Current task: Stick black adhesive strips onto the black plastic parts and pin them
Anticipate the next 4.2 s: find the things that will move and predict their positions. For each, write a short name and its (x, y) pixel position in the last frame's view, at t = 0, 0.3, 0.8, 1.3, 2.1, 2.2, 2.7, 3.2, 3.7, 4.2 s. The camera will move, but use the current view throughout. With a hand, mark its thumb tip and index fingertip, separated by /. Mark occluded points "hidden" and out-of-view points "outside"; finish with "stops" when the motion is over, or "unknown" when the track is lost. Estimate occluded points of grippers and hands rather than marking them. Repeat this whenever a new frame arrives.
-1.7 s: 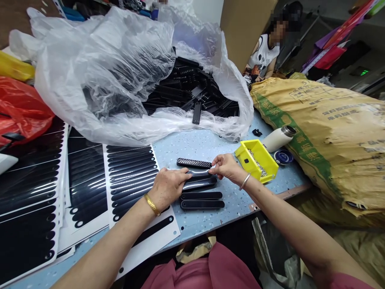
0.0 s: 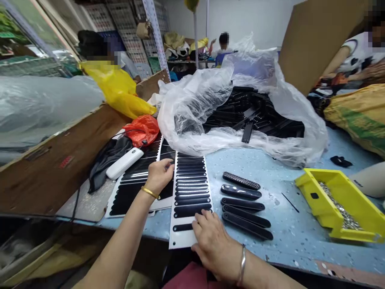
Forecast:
white backing sheet of black strips: (191, 193) (192, 192) (193, 202) (191, 199) (200, 197) (196, 197) (198, 192) stops
black adhesive strip: (186, 227) (186, 227) (195, 241) (187, 236) (200, 223) (213, 213) (284, 192) (239, 178) stops
left hand: (174, 165)/(175, 164) (171, 236)/(170, 244) (178, 253)/(179, 251) (177, 242)/(177, 239) (184, 240)/(179, 233) (176, 236)/(171, 230) (178, 204)/(175, 198) (224, 176)/(226, 173) stops
right hand: (193, 245)/(191, 227) (199, 250)/(195, 235) (197, 252)/(198, 256) (186, 231)/(185, 235) (199, 218)/(198, 224) (226, 205)/(225, 209) (318, 197)/(312, 193) (262, 179)/(261, 177) (253, 178)/(252, 177) (252, 178)/(252, 177)

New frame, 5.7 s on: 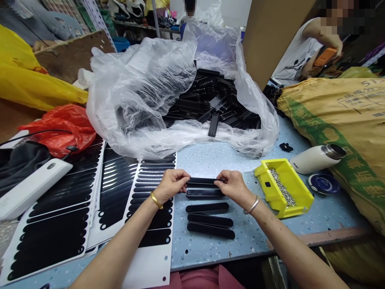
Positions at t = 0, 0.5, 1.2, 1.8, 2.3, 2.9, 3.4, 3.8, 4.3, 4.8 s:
thin black pin tool: (250, 194) (250, 194) (250, 194) (250, 194) (250, 194) (250, 194) (250, 194) (250, 194) (248, 190) (246, 187)
left hand: (192, 178)/(191, 180) (192, 178)/(191, 180) (192, 178)/(191, 179) (193, 179)/(192, 180) (193, 179)/(192, 180) (193, 179)/(192, 179) (193, 179)/(192, 180) (193, 179)/(193, 180) (208, 180)/(209, 172) (206, 185)/(209, 181)
right hand: (216, 181)/(216, 183) (216, 181)/(217, 183) (216, 182)/(219, 181) (216, 182)/(220, 183) (217, 181)/(220, 180) (216, 181)/(220, 180) (217, 180)/(222, 180) (228, 168)/(232, 174) (228, 178)/(224, 176) (243, 184)/(241, 187)

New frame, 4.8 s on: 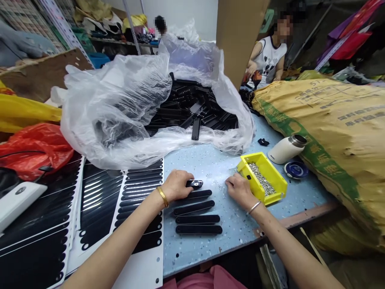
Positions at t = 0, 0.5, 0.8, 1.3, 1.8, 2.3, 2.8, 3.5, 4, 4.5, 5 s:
thin black pin tool: (229, 183) (230, 184) (223, 179) (204, 181) (204, 183) (203, 184) (202, 184) (202, 182) (201, 181) (199, 179) (212, 174)
right hand: (227, 181)/(226, 184) (234, 183)/(233, 190) (225, 180)/(224, 185) (207, 182)/(204, 184) (205, 184)/(205, 188) (204, 183)/(204, 187) (204, 183)/(203, 187) (201, 184)/(203, 186) (200, 184)/(203, 186) (199, 185)/(202, 186) (211, 175)/(212, 180)

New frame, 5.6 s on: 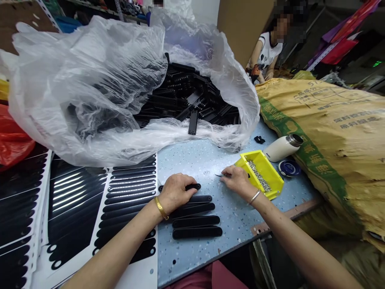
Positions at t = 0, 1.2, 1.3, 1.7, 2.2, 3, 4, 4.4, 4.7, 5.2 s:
thin black pin tool: (220, 176) (218, 176) (217, 182) (227, 180) (219, 182) (206, 186) (204, 183) (202, 182) (202, 181) (217, 173)
right hand: (223, 177)/(222, 176) (216, 179)/(216, 177) (213, 183)/(212, 181) (200, 190)/(197, 189) (207, 179)/(205, 181) (210, 189)/(207, 190) (204, 185)/(204, 189) (203, 185)/(203, 190) (203, 185)/(203, 189) (218, 176)/(216, 181)

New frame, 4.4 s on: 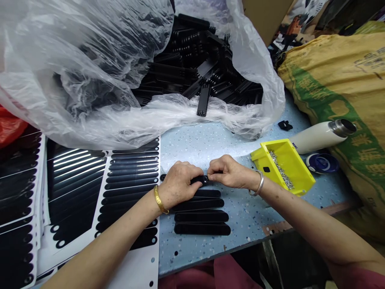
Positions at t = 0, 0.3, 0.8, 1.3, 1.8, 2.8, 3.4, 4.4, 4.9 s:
thin black pin tool: (209, 175) (209, 174) (228, 164) (233, 173) hidden hidden (240, 181) stops
right hand: (210, 178)/(209, 183) (210, 177)/(209, 183) (229, 167)/(226, 173) (233, 173)/(232, 177) (205, 182)/(208, 185) (208, 181)/(212, 186) (207, 180)/(213, 185) (207, 179)/(213, 186) (207, 178)/(217, 183)

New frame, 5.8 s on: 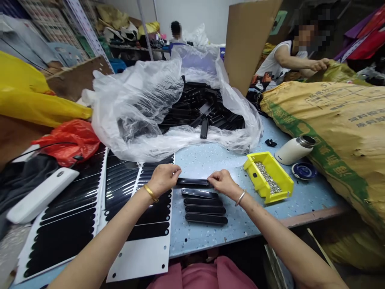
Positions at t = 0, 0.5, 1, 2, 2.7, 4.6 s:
perforated black plastic part: (194, 182) (195, 185) (196, 190) (197, 192) (201, 185) hidden
black plastic part: (203, 201) (203, 201) (201, 203) (200, 206) (200, 193) hidden
black plastic part: (205, 210) (205, 210) (205, 210) (202, 213) (199, 197) hidden
black plastic part: (206, 219) (206, 219) (206, 219) (203, 221) (200, 202) hidden
left hand: (181, 171)/(181, 174) (190, 238)/(191, 238) (178, 192)/(181, 191) (184, 195)/(190, 189) (193, 201)/(186, 175) (193, 265)/(191, 276)
right hand: (210, 179)/(208, 184) (194, 188)/(192, 187) (201, 193)/(201, 183) (201, 222)/(202, 189) (203, 208)/(199, 185) unknown

